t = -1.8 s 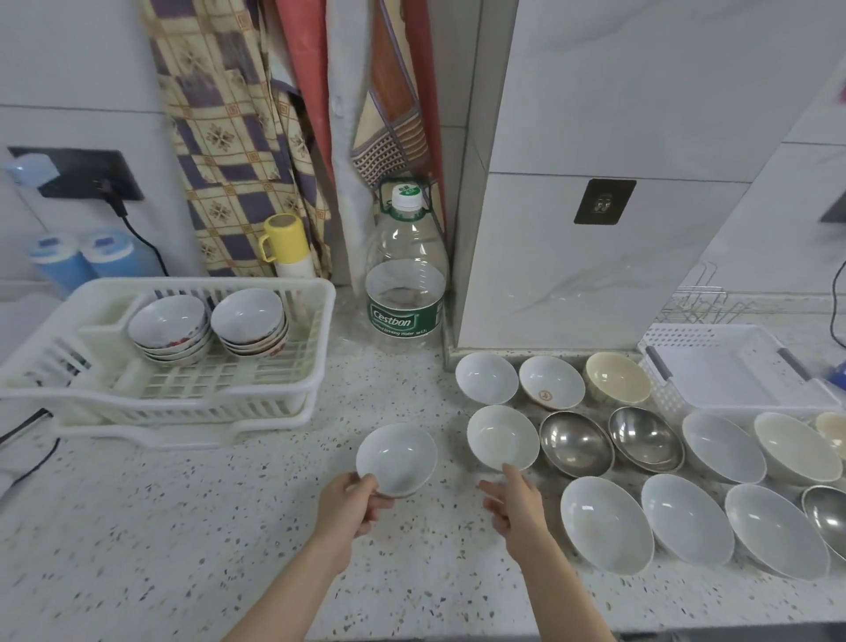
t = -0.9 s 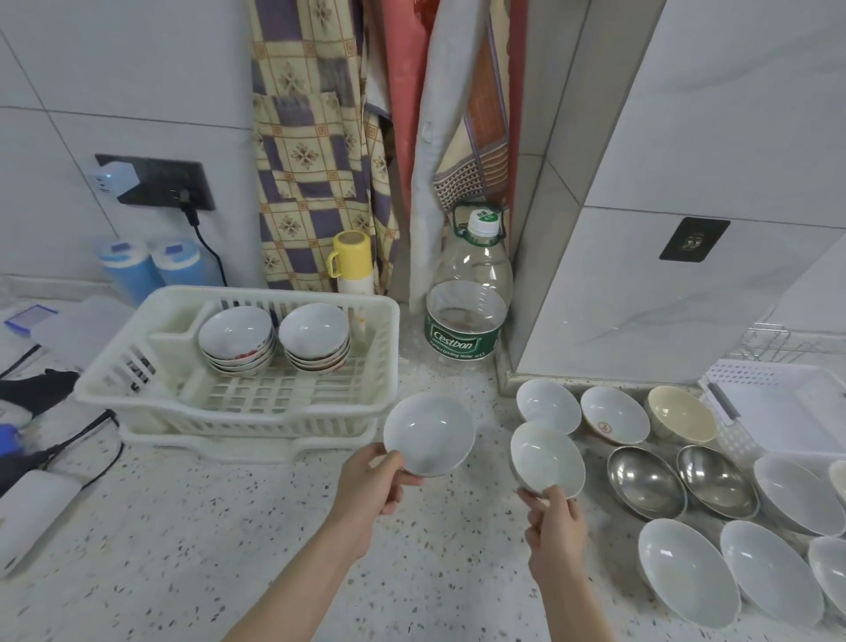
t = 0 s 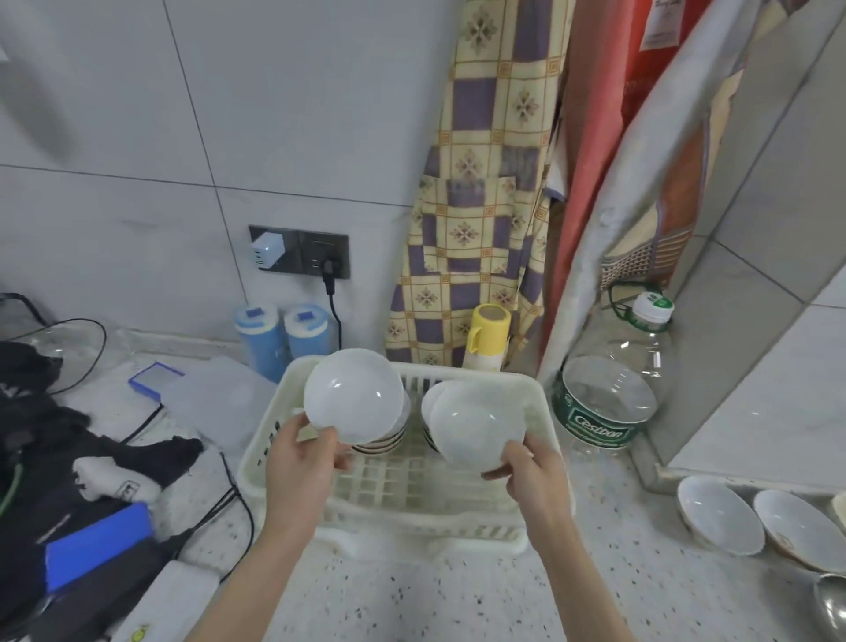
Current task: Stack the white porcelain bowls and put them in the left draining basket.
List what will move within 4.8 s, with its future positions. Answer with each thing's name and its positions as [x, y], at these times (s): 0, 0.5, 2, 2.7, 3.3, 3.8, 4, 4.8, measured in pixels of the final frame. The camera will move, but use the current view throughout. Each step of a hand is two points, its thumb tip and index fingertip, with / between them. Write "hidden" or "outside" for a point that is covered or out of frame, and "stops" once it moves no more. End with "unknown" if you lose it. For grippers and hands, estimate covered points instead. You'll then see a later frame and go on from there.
white porcelain bowl: [354, 396] [343, 398] [353, 409] [369, 422] [387, 451] [404, 470] [407, 469] [411, 477]
white porcelain bowl: [476, 425] [404, 459] [405, 481] [402, 490] [402, 490] hidden hidden hidden
left hand: [329, 430]/[324, 413] [316, 426]/[315, 405] [324, 432]/[325, 416] [329, 443]/[336, 427] [342, 460]/[355, 457] [368, 472]/[383, 466] [375, 462]/[379, 453] [377, 467]/[376, 468]
right hand: [506, 455]/[495, 445] [445, 471]/[435, 479] [433, 495]/[451, 504] [450, 493]/[451, 506] [457, 450]/[450, 477] [448, 474]/[450, 486] [452, 479]/[453, 488] [450, 497]/[445, 506]

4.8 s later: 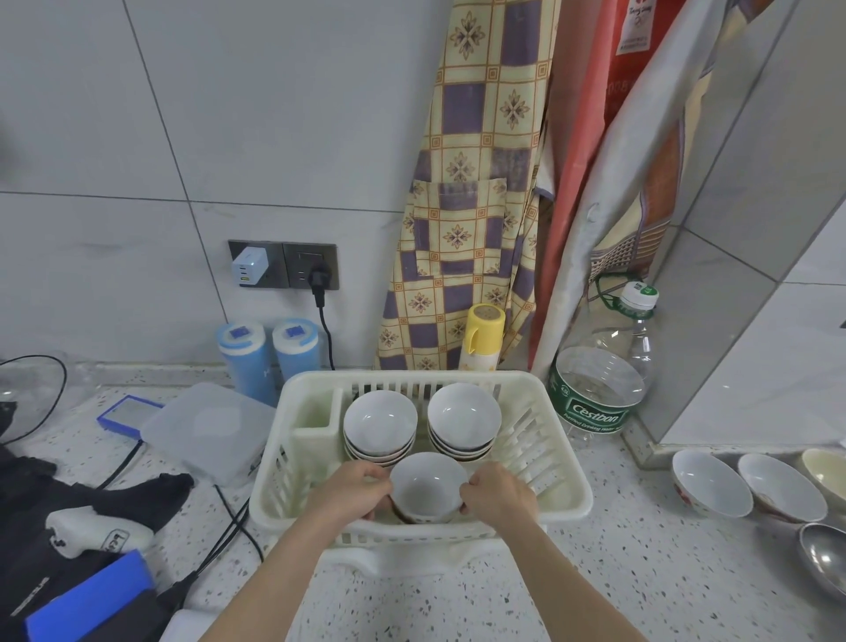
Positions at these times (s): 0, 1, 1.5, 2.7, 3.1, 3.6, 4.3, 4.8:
white porcelain bowl: hidden hidden hidden outside outside outside outside [692, 532]
white porcelain bowl: hidden hidden hidden outside outside outside outside [816, 534]
left hand: [395, 481]/[394, 481] [387, 505]/[384, 507] [375, 471]/[379, 473] outside outside outside outside/[791, 621] [633, 568]/[641, 555]
right hand: [472, 501]/[469, 511] [467, 494]/[471, 508] [484, 480]/[477, 481] outside outside outside outside [843, 587]/[820, 581]

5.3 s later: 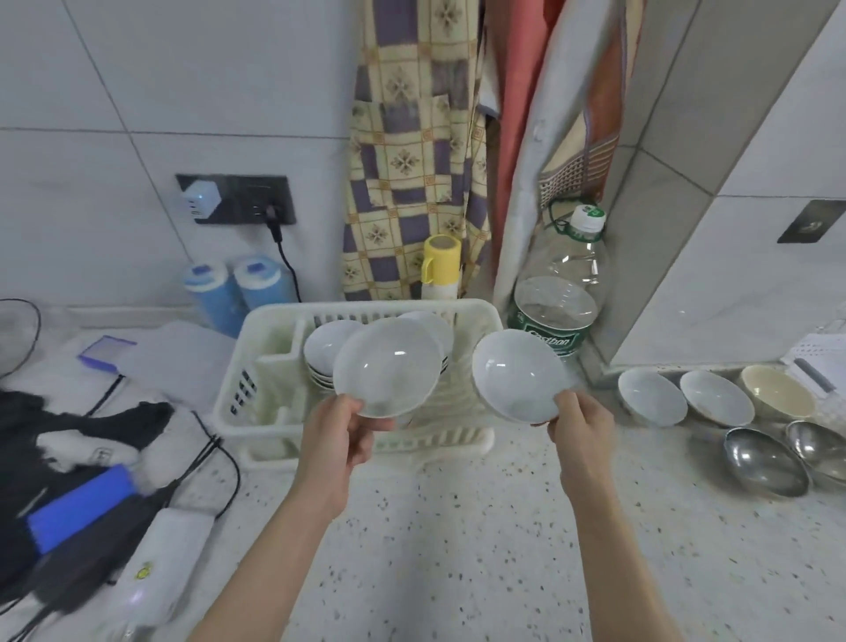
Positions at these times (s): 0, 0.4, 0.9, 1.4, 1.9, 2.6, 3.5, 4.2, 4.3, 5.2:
white porcelain bowl: [387, 367] [299, 339] [308, 339] [310, 340] [309, 340] [313, 345] [329, 352] [367, 386] [370, 386] [375, 394]
white porcelain bowl: [520, 376] [421, 363] [398, 369] [388, 387] [384, 394] [378, 398] [379, 401] hidden hidden hidden
left hand: [360, 406]/[376, 394] [286, 379]/[285, 362] [287, 371]/[301, 372] [288, 370]/[303, 372] [288, 373]/[298, 371] [289, 373]/[300, 370] [299, 375]/[315, 379] [338, 394]/[347, 391] stops
right hand: [555, 399]/[543, 413] [460, 381]/[450, 392] [434, 380]/[428, 396] [427, 393]/[417, 404] [425, 399]/[412, 410] [417, 399]/[415, 419] [415, 374]/[422, 396] [414, 387]/[417, 402] [417, 389]/[424, 405] [418, 392]/[416, 410]

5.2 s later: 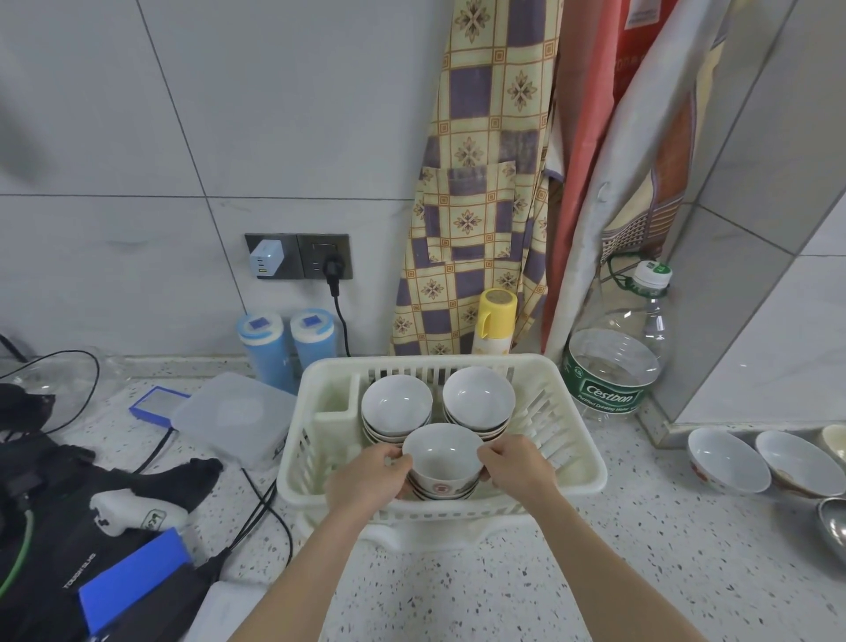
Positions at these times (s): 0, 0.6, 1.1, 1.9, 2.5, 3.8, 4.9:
white porcelain bowl: [728, 461] [728, 461] [728, 461] [728, 461] [728, 461] [728, 461] [698, 471]
left hand: [408, 451]/[409, 452] [407, 453]/[404, 455] [400, 453]/[399, 469] [389, 447]/[389, 473] [387, 442]/[378, 437] [734, 471]/[735, 484] [691, 499]/[689, 489]
right hand: [488, 456]/[485, 475] [492, 463]/[493, 474] [478, 446]/[475, 469] [470, 447]/[470, 480] [497, 434]/[489, 447] [811, 504]/[794, 502] [764, 479]/[751, 477]

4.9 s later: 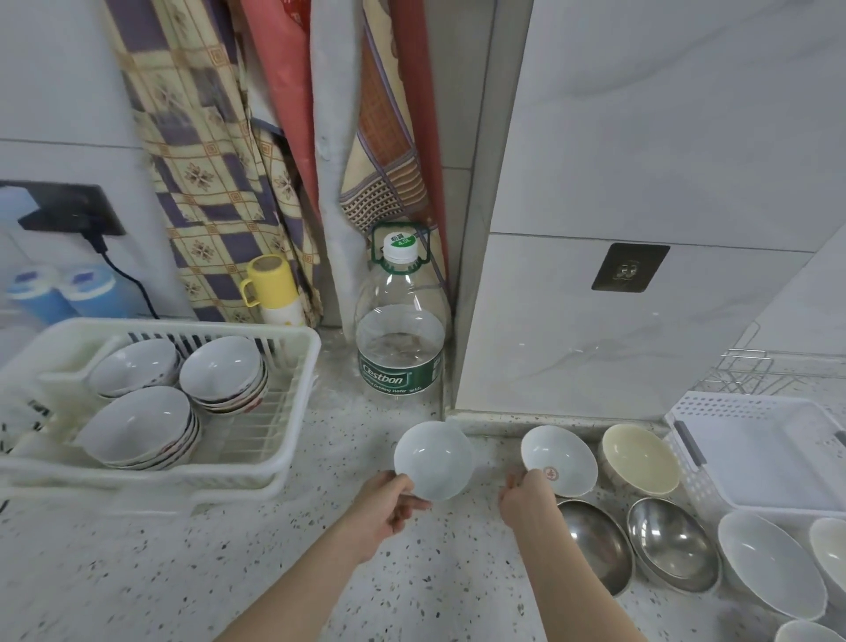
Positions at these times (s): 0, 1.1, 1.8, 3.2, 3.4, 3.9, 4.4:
white porcelain bowl: [434, 461] [147, 397] [81, 377] [113, 373] stops
white porcelain bowl with red emblem: [558, 461] [293, 408] [225, 430] [233, 444] [243, 444] [233, 444] [236, 443]
left hand: [408, 489]/[415, 478] [121, 436]/[135, 434] [39, 415]/[56, 407] [76, 398]/[76, 385] stops
right hand: [506, 474]/[502, 471] [319, 443]/[311, 447] [249, 424]/[260, 441] [242, 464]/[271, 441] [264, 452]/[283, 435] [252, 452]/[264, 448] [274, 444]/[263, 445]

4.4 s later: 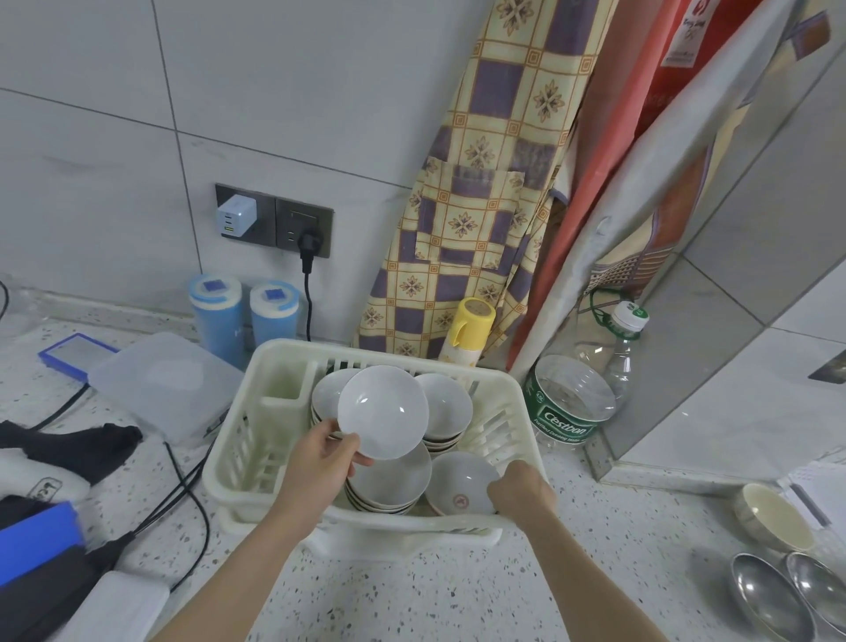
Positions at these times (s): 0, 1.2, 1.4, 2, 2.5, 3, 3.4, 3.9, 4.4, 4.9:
white porcelain bowl: [382, 413] [361, 396] [363, 396] [345, 388] [340, 387] [356, 394] [422, 416] [475, 455] [477, 469] [471, 473]
left hand: [353, 437]/[360, 421] [340, 427]/[344, 412] [340, 427]/[344, 411] [327, 425]/[334, 417] [326, 422]/[330, 413] [336, 427]/[339, 416] [389, 438]/[397, 427] [447, 460]/[454, 474] [459, 491]/[462, 489] [458, 501]/[455, 510]
right hand: [504, 488]/[505, 490] [480, 510]/[499, 480] [481, 507]/[494, 481] [482, 450]/[477, 472] [457, 408]/[451, 426] [455, 414]/[444, 427] [515, 435]/[499, 432] [510, 462]/[500, 461] [513, 472]/[521, 486] [509, 471]/[518, 486]

